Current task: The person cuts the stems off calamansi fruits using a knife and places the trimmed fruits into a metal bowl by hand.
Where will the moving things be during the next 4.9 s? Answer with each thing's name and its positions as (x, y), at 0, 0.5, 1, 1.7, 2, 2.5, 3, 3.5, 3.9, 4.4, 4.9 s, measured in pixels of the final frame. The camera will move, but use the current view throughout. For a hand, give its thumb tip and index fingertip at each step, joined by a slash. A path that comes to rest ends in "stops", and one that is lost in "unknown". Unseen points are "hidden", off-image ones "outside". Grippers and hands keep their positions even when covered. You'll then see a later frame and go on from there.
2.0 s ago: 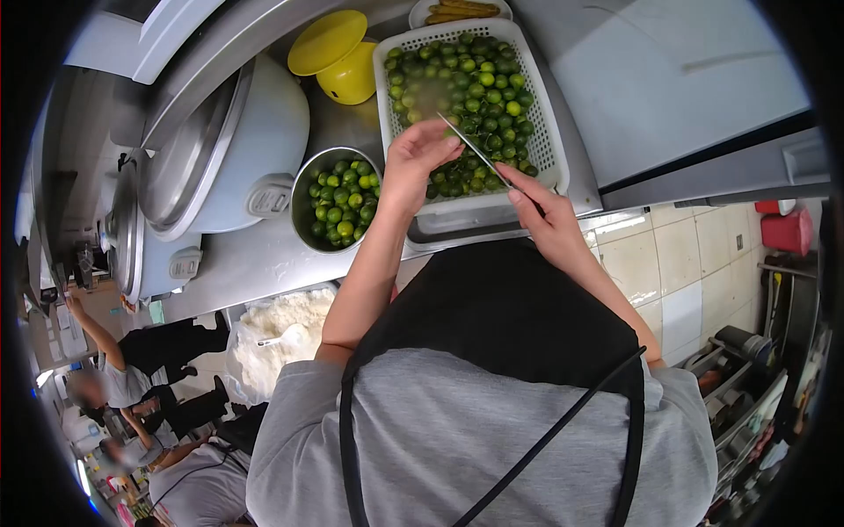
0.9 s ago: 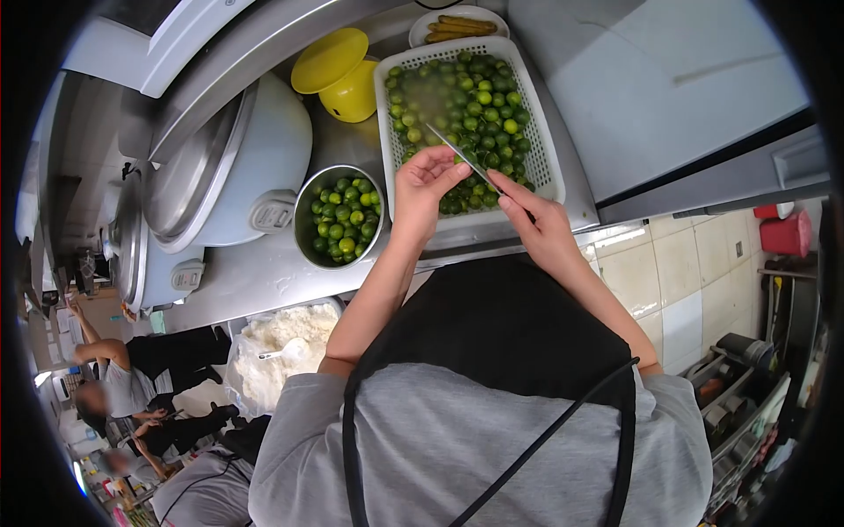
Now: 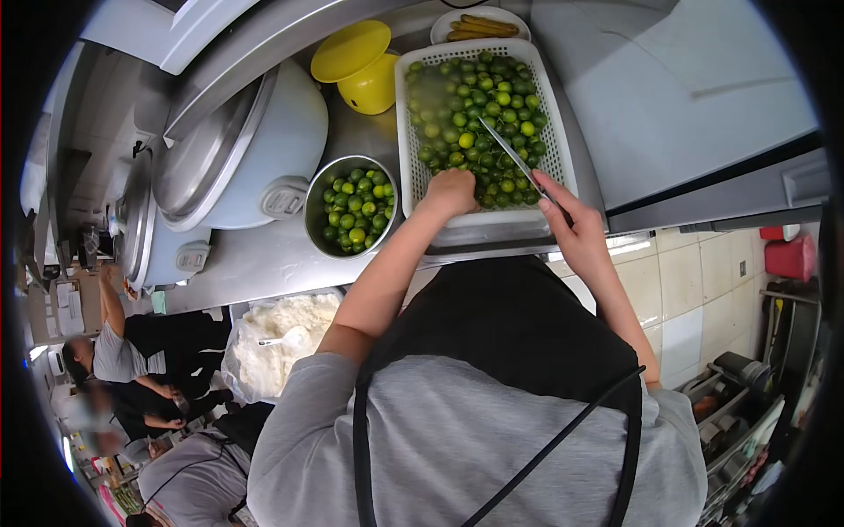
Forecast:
small steel knife with dark handle: (526, 171) (509, 180) (509, 170) (536, 172) (569, 172) (550, 161) (558, 164) (505, 179) (496, 189) (511, 182) (561, 159)
green calamansi fruit: hidden (459, 144) (476, 151) (469, 139) hidden hidden hidden hidden hidden hidden hidden
green calamansi fruit: hidden hidden hidden hidden hidden hidden (482, 157) (452, 143) (452, 142) (443, 138) (334, 192)
left hand: (473, 205)/(468, 191) (453, 153)/(456, 130) (472, 164)/(469, 145) (460, 140)/(464, 128) (441, 150)/(441, 143) (490, 181)/(492, 180) (475, 165)/(476, 149) (441, 150)/(448, 133) (448, 148)/(448, 135) (424, 137)/(436, 141) (362, 186)/(362, 183)
right hand: (543, 202)/(539, 174) (530, 210)/(522, 187) (528, 194)/(521, 170) (549, 205)/(545, 182) (580, 203)/(577, 183) (565, 194)/(561, 169) (571, 195)/(567, 169) (527, 210)/(518, 187) (518, 216)/(509, 188) (534, 213)/(522, 187) (577, 195)/(570, 170)

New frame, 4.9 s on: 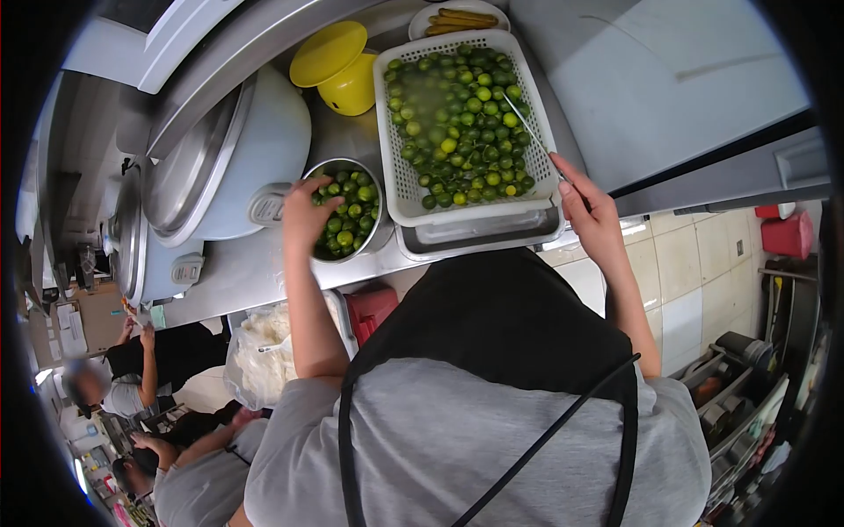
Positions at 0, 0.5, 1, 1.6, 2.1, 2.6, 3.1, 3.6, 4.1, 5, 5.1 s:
small steel knife with dark handle: (543, 149) (542, 148) (532, 152) (479, 187) (491, 163) (478, 173) (516, 166) (527, 166) (495, 176) (482, 186) (482, 185)
green calamansi fruit: hidden hidden (451, 158) (434, 154) (455, 158) (461, 163) (340, 178) hidden hidden hidden hidden
green calamansi fruit: hidden hidden hidden hidden hidden hidden hidden (449, 156) (431, 150) (438, 149) (439, 149)
left hand: (345, 190)/(345, 186) (473, 184)/(475, 178) (455, 170)/(452, 146) (425, 156)/(426, 143) (449, 163)/(448, 145) (458, 169)/(458, 155) (345, 182)/(340, 164) (450, 171)/(442, 157) (422, 153)/(424, 139) (435, 154)/(432, 140) (438, 155)/(435, 142)
right hand: (562, 186)/(554, 160) (560, 184)/(554, 158) (548, 187)/(544, 160) (502, 213)/(491, 186) (511, 189)/(503, 164) (500, 202)/(493, 177) (535, 205)/(527, 177) (545, 206)/(538, 177) (516, 211)/(507, 184) (503, 214)/(492, 190) (503, 212)/(494, 188)

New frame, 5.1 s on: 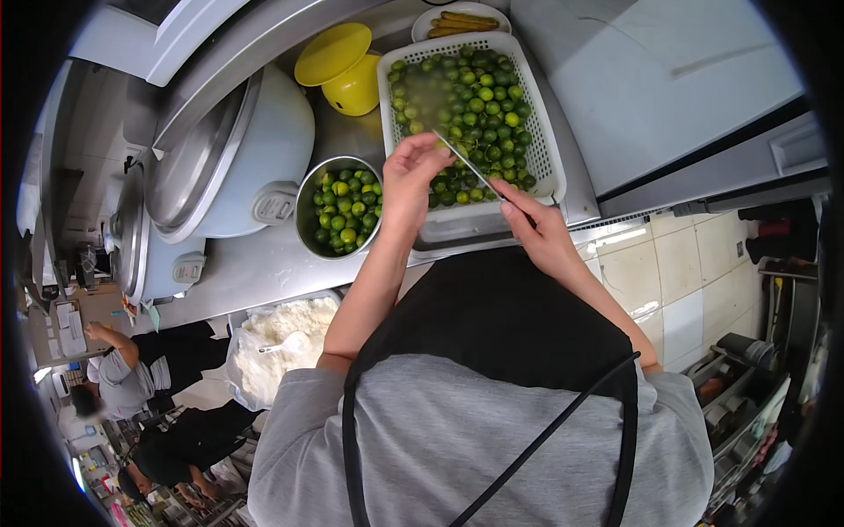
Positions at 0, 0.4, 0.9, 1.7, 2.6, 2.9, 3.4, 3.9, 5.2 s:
small steel knife with dark handle: (485, 180) (492, 176) (481, 167) (516, 165) (491, 156) (487, 181) (487, 185) (497, 158) (485, 171)
green calamansi fruit: hidden hidden hidden hidden (481, 170) (437, 139) (390, 157) hidden hidden
left hand: (443, 151)/(439, 138) (452, 153)/(443, 136) (444, 151)/(446, 139) (424, 150)/(418, 134) (476, 181)/(475, 162) (438, 147)/(431, 131) (385, 163)/(386, 151) (416, 133)/(416, 116) (443, 148)/(434, 129)
right hand: (507, 207)/(497, 183) (515, 204)/(507, 180) (503, 194)/(497, 168) (534, 196)/(529, 172) (509, 183)/(503, 158) (511, 210)/(502, 183) (509, 209)/(500, 184) (518, 187)/(511, 163) (507, 195)/(500, 169)

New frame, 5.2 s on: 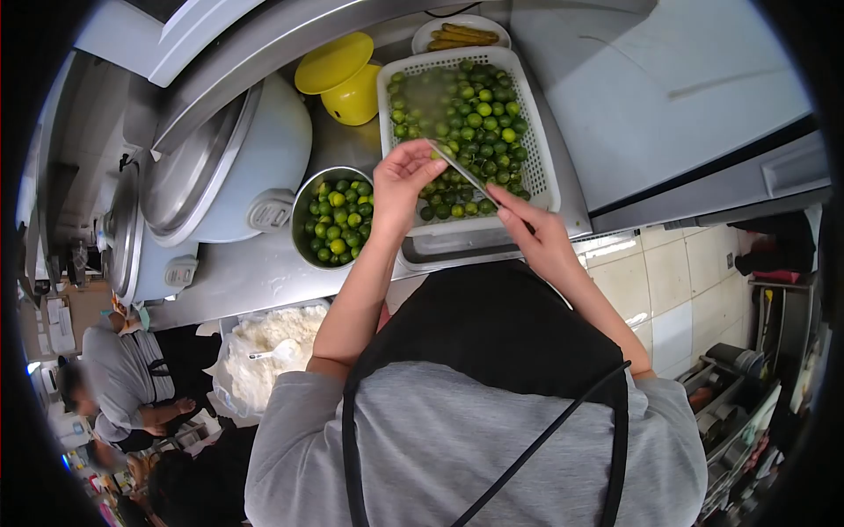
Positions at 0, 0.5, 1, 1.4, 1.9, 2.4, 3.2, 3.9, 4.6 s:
small steel knife with dark handle: (483, 188) (470, 180) (497, 184) (502, 178) (488, 185) (490, 188) (509, 174) (498, 172) (475, 185)
green calamansi fruit: hidden hidden hidden (447, 157) (446, 152) (435, 144) (328, 203) hidden hidden
green calamansi fruit: hidden hidden hidden hidden hidden hidden hidden (445, 179) (441, 162)
left hand: (443, 164)/(434, 144) (439, 167)/(440, 157) (407, 194)/(408, 179) (445, 163)/(449, 152) (447, 162)/(440, 145) (435, 154)/(428, 133) (336, 213)/(329, 195) (442, 191)/(445, 171) (439, 169)/(433, 155)
right hand: (504, 212)/(498, 186) (493, 206)/(486, 182) (517, 210)/(511, 186) (519, 208)/(514, 181) (508, 212)/(501, 188) (510, 213)/(500, 187) (524, 205)/(518, 185) (513, 196)/(506, 170) (498, 211)/(488, 188)

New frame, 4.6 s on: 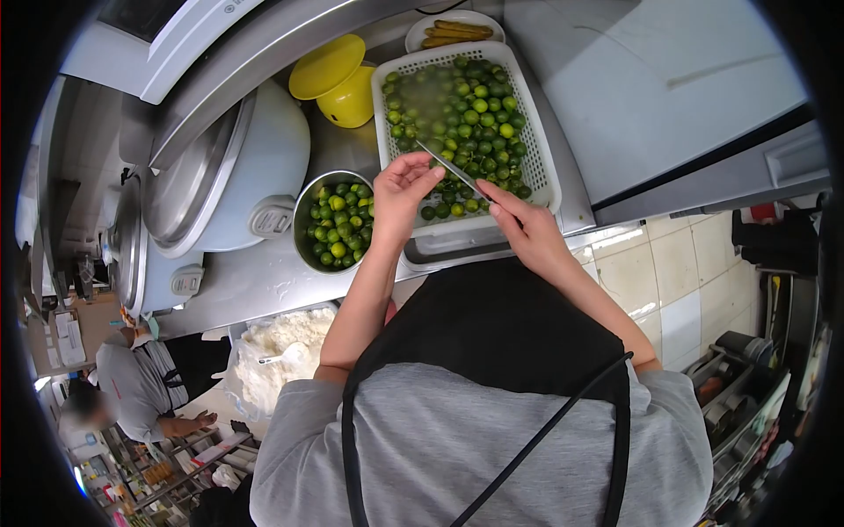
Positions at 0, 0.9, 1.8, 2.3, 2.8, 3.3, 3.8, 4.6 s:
small steel knife with dark handle: (472, 184) (465, 179) (497, 163) (473, 198) (476, 197) (468, 189) (489, 178) (485, 180)
yellow-green calamansi fruit: hidden hidden (415, 177) (403, 173) (397, 165) (398, 170) hidden hidden
green calamansi fruit: hidden hidden (443, 176) (428, 162) (424, 151) (422, 163) hidden hidden
left hand: (435, 170)/(429, 156) (442, 169)/(439, 159) (437, 190)/(438, 177) (424, 171)/(421, 154) (422, 163)/(416, 146) (413, 169)/(417, 157) (411, 197)/(410, 192) (418, 169)/(423, 148)
right hand: (496, 210)/(486, 186) (490, 203)/(480, 179) (516, 192)/(507, 167) (496, 222)/(484, 197) (500, 222)/(489, 197) (491, 211)/(481, 187) (510, 204)/(501, 178) (504, 208)/(496, 184)

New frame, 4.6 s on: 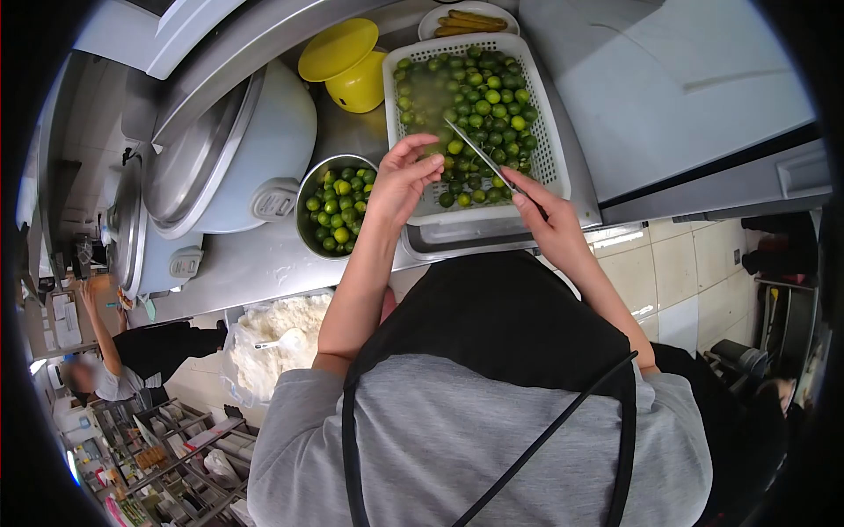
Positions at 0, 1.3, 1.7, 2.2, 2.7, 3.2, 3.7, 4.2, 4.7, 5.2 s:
small steel knife with dark handle: (497, 170) (496, 175) (479, 177) (498, 180) (505, 165) (486, 177) (476, 169) (505, 179) (508, 168) (495, 177)
green calamansi fruit: (437, 149) (444, 145) (442, 147) (351, 156) hidden hidden hidden hidden hidden hidden
green calamansi fruit: hidden hidden hidden hidden (449, 182) (439, 147) (453, 155) (358, 162) hidden hidden
left hand: (429, 155)/(435, 135) (446, 158)/(442, 142) (448, 158)/(439, 141) (358, 162)/(349, 147) (442, 199)/(435, 184) (429, 156)/(435, 139) (455, 163)/(450, 147) (360, 169)/(356, 154) (448, 194)/(454, 187) (446, 174)/(444, 153)
right hand: (515, 199)/(508, 175) (518, 198)/(509, 173) (504, 205)/(494, 181) (519, 208)/(511, 182) (523, 194)/(517, 168) (508, 204)/(497, 177) (499, 196)/(490, 172) (523, 204)/(515, 181) (527, 198)/(519, 171) (516, 203)/(508, 178)

